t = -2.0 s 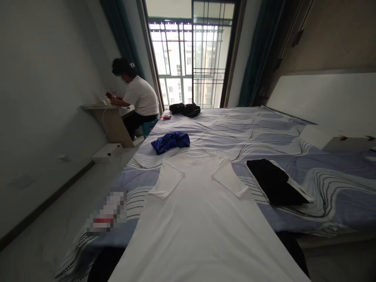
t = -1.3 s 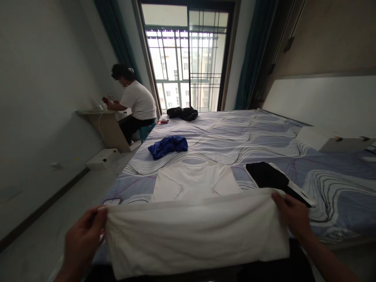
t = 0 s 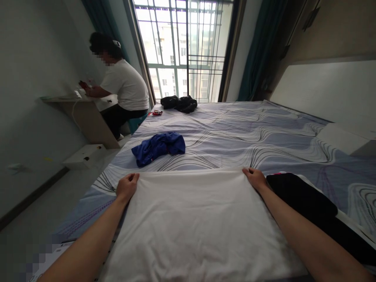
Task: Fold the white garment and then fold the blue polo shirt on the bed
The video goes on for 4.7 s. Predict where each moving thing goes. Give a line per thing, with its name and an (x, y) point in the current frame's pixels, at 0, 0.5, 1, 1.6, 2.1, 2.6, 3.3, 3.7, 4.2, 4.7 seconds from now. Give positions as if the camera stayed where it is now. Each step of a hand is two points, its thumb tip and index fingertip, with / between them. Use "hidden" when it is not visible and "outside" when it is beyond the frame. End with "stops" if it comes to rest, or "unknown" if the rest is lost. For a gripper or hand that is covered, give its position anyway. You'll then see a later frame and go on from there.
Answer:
white T-shirt: (197, 223) (197, 223) (201, 225) (199, 256) (193, 245) (202, 240) (199, 250) (199, 246) (196, 254) (200, 256)
left hand: (139, 174)/(138, 176) (130, 193)/(130, 193) (122, 258)/(117, 272) outside/(155, 255) (180, 202)/(180, 188) (145, 193)/(146, 182) (178, 267)/(185, 236) (164, 237)/(163, 215) outside outside
right hand: (243, 169)/(244, 172) (252, 181)/(252, 178) (274, 231)/(278, 238) (236, 266)/(240, 235) (199, 201)/(203, 185) (247, 187)/(248, 177) (220, 264)/(218, 232) (235, 234)/(235, 212) outside/(265, 268) outside

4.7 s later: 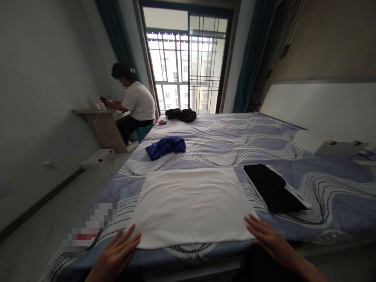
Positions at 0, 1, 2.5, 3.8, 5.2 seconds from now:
white T-shirt: (193, 205) (194, 214) (193, 189) stops
left hand: (132, 249)/(143, 241) (109, 261)/(124, 249) (157, 173)/(154, 169) (155, 187)/(151, 180) (187, 196)/(187, 185)
right hand: (255, 241)/(244, 227) (269, 238)/(259, 233) (224, 169)/(226, 165) (183, 192)/(188, 179) (191, 196)/(191, 185)

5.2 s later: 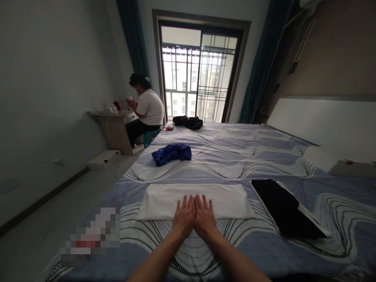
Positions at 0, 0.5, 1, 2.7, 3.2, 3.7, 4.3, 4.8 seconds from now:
white T-shirt: (196, 201) (198, 202) (196, 203) (225, 198) (207, 207) (209, 208) (210, 206) (203, 206)
left hand: (192, 207)/(193, 196) (176, 204)/(172, 193) (148, 207)/(147, 197) (202, 213)/(201, 201) (176, 217)/(177, 206) (178, 221)/(183, 209) (203, 199)/(203, 189) (184, 193)/(182, 186)
right hand: (196, 208)/(197, 196) (193, 211)/(198, 196) (183, 223)/(189, 202) (237, 200)/(239, 203) (215, 209)/(218, 208) (223, 209)/(225, 205) (202, 203)/(203, 192) (220, 197)/(231, 190)

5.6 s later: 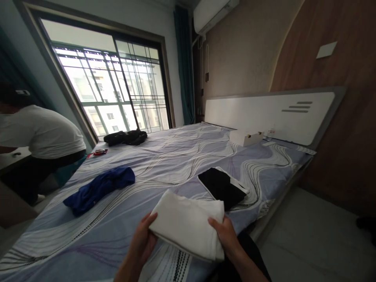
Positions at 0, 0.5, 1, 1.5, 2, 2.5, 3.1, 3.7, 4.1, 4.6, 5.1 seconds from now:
white T-shirt: (188, 225) (221, 183) (224, 186) (222, 187) (220, 187) (221, 186) (224, 189) stops
blue polo shirt: (101, 188) (101, 188) (101, 188) (101, 188) (101, 188) (101, 188) (101, 188) (101, 188) (103, 187) (116, 214) (132, 249)
left hand: (159, 214)/(164, 209) (197, 174)/(198, 174) (210, 185)/(202, 178) (216, 191)/(207, 180) (216, 192)/(209, 180) (211, 202)/(207, 189) (137, 270)/(134, 248) (99, 210)/(91, 212) (91, 213)/(93, 212) (143, 264)/(143, 274) (111, 273)/(111, 258)
right hand: (209, 219)/(209, 214) (230, 187)/(232, 187) (234, 185)/(248, 179) (203, 174)/(204, 169) (221, 178)/(224, 172) (220, 186)/(218, 179) (143, 253)/(143, 233) (147, 229)/(150, 212) (148, 227)/(151, 210) (155, 217)/(153, 217) (177, 272)/(163, 264)

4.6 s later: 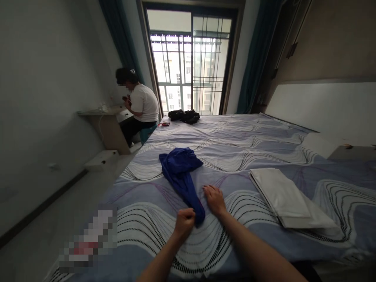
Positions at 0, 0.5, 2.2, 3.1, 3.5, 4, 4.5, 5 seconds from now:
blue polo shirt: (182, 172) (191, 204) (162, 226) (202, 241) (196, 247) (195, 239) (195, 205) (195, 190)
left hand: (194, 218)/(194, 224) (176, 210)/(176, 201) (111, 230)/(117, 217) (171, 197)/(168, 196) (170, 206)/(165, 206) (175, 195)/(173, 195) (180, 168)/(180, 169) (182, 154)/(181, 155)
right hand: (205, 189)/(202, 187) (222, 242)/(210, 228) (196, 212)/(193, 199) (267, 238)/(265, 222) (219, 205)/(219, 202) (213, 196)/(213, 195) (213, 169)/(213, 170) (208, 155)/(211, 156)

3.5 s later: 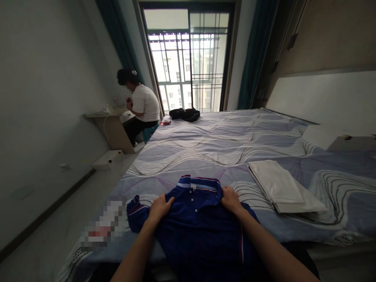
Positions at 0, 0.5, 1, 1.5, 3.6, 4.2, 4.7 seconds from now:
blue polo shirt: (197, 231) (197, 225) (196, 197) (196, 183) (198, 215) (201, 200) (196, 191)
left hand: (173, 196)/(169, 197) (177, 187)/(176, 187) (182, 162)/(181, 164) (183, 150)/(182, 152) unknown
right hand: (218, 195)/(218, 193) (213, 187)/(213, 187) (213, 163)/(213, 164) (208, 151)/(211, 152) (260, 222)/(260, 223) (258, 167)/(258, 170) (224, 159)/(227, 155)

